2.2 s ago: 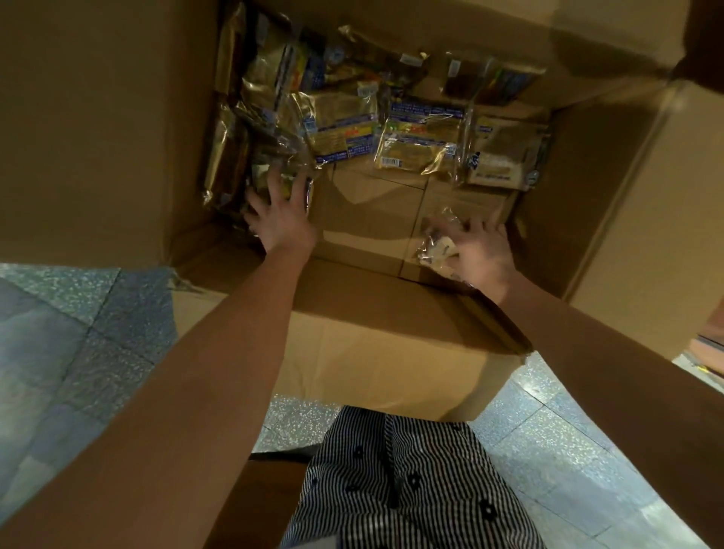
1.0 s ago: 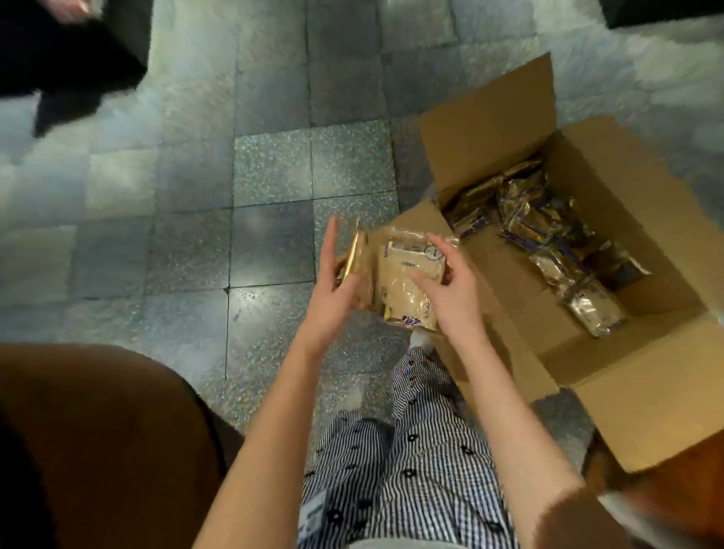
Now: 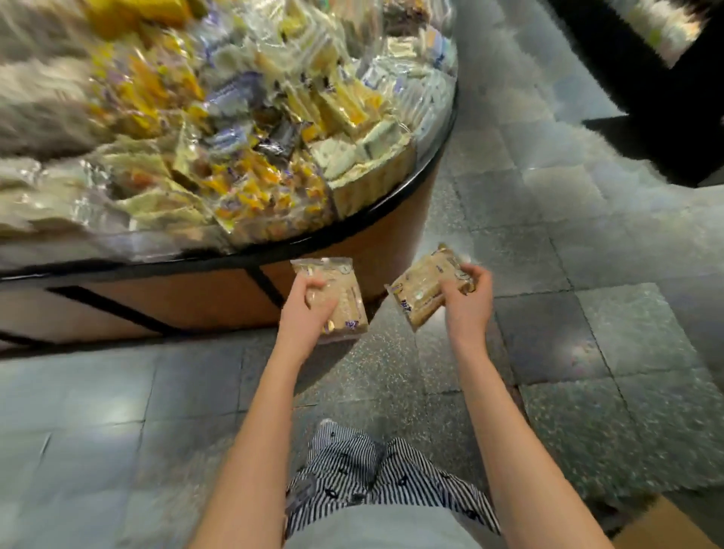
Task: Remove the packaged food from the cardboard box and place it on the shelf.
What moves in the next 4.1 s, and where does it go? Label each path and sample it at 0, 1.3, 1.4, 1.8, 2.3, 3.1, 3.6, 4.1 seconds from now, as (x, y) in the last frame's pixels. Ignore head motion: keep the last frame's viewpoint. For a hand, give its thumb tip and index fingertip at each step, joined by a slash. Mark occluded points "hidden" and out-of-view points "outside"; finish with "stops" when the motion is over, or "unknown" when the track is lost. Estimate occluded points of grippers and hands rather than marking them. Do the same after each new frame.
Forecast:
wrapped toast packet: (333, 298) outside outside outside outside outside stops
wrapped toast packet: (430, 286) (35, 231) (21, 207) (18, 149) (49, 166) (32, 163) stops
left hand: (333, 297)/(327, 285) outside outside outside outside outside outside/(2, 195) outside
right hand: (448, 282)/(460, 268) (33, 222)/(55, 203) (16, 201)/(42, 185) (19, 154)/(36, 137) (42, 177)/(63, 163) (28, 194)/(46, 191) (19, 201)/(41, 195) (11, 197)/(28, 192)

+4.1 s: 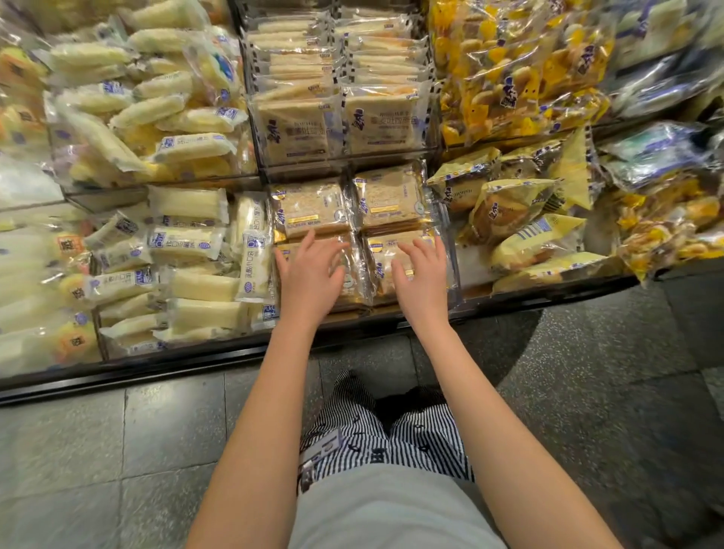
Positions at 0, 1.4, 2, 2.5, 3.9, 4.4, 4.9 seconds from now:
left hand: (344, 260)/(348, 238) outside outside outside outside outside outside
right hand: (399, 258)/(400, 244) outside outside outside outside outside outside

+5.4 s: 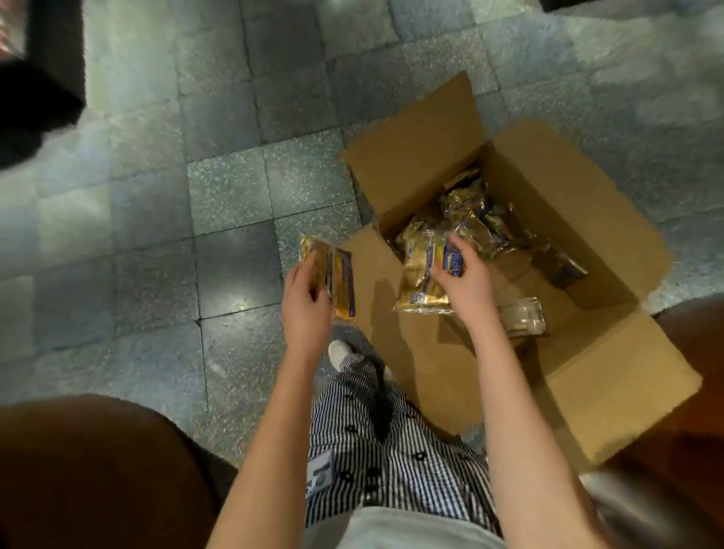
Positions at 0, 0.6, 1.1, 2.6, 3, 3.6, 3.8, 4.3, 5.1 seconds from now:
wrapped toast packet: (329, 277) outside outside outside outside outside outside outside outside
wrapped toast packet: (430, 272) (176, 432) outside outside outside outside outside outside outside
left hand: (317, 287)/(312, 249) outside/(34, 542) outside outside outside outside outside outside outside
right hand: (433, 266)/(446, 231) (167, 454)/(137, 411) outside outside outside outside outside outside outside

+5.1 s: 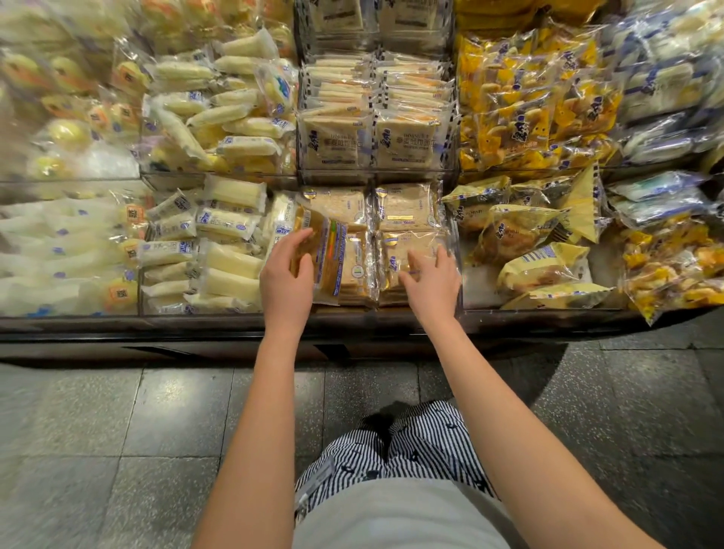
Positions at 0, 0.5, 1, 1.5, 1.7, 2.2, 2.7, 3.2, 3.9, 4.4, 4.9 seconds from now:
wrapped toast packet: (317, 251) (347, 184) (343, 205) (332, 204) (332, 204) (332, 204) (332, 204) hidden hidden hidden hidden
left hand: (303, 255)/(309, 228) (324, 209)/(344, 187) (361, 220)/(348, 198) (354, 206)/(345, 183) (361, 209)/(347, 183) (412, 214)/(402, 186) (571, 346)/(580, 317) outside outside outside outside
right hand: (401, 269)/(409, 251) (447, 212)/(449, 196) (425, 197)/(420, 185) (428, 187)/(420, 174) (430, 189)/(424, 175) (474, 248)/(485, 233) (638, 433)/(658, 427) outside outside outside outside

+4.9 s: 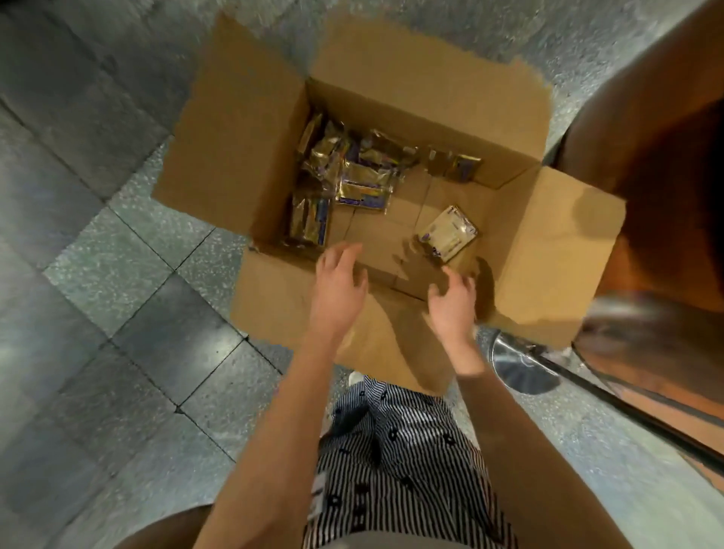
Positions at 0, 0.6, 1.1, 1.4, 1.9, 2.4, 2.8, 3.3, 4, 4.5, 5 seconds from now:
wrapped toast packet: (365, 186) (365, 186) (365, 186) (364, 182) (373, 207) (297, 302) outside outside outside outside outside
wrapped toast packet: (448, 233) (448, 233) (441, 232) (425, 244) (417, 236) (353, 295) (231, 526) outside outside outside outside
left hand: (360, 270)/(356, 242) (373, 208)/(367, 176) (389, 203)/(369, 167) (378, 203)/(368, 168) (382, 223)/(363, 191) (303, 321)/(284, 282) outside outside outside outside outside
right hand: (434, 285)/(445, 267) (432, 237)/(463, 222) (433, 240)/(463, 207) (431, 241)/(452, 211) (419, 237)/(437, 212) (357, 300)/(363, 243) (233, 535)/(198, 475) outside outside outside outside

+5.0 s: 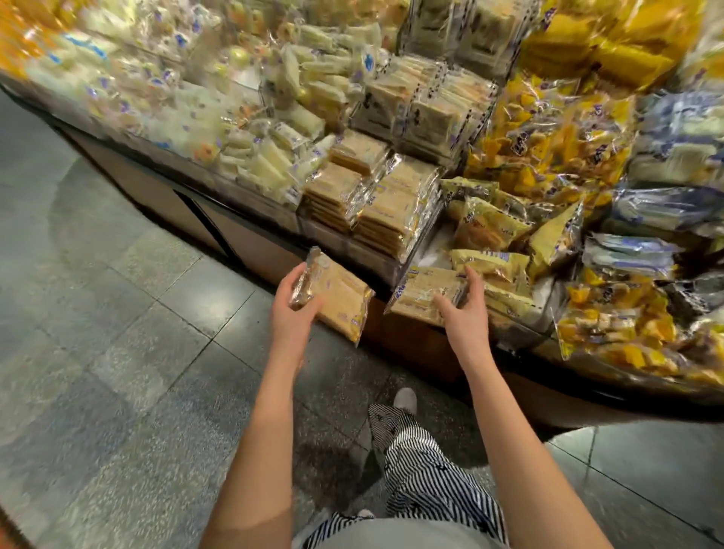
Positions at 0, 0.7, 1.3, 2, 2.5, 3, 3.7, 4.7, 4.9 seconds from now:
wrapped toast packet: (335, 295) (336, 171) (334, 149) (334, 178) (333, 176) (333, 176) hidden hidden hidden
wrapped toast packet: (429, 294) (414, 150) (407, 162) (404, 160) (404, 160) (404, 160) hidden hidden hidden
left hand: (324, 301)/(308, 264) (323, 139)/(314, 125) (350, 127)/(363, 119) (356, 190)/(368, 171) (358, 180)/(367, 164) (463, 189)/(478, 172) outside unknown
right hand: (439, 291)/(467, 260) (419, 152)/(444, 136) (406, 166)/(416, 164) (389, 191)/(408, 191) (388, 187)/(413, 189) (493, 228)/(522, 236) outside unknown

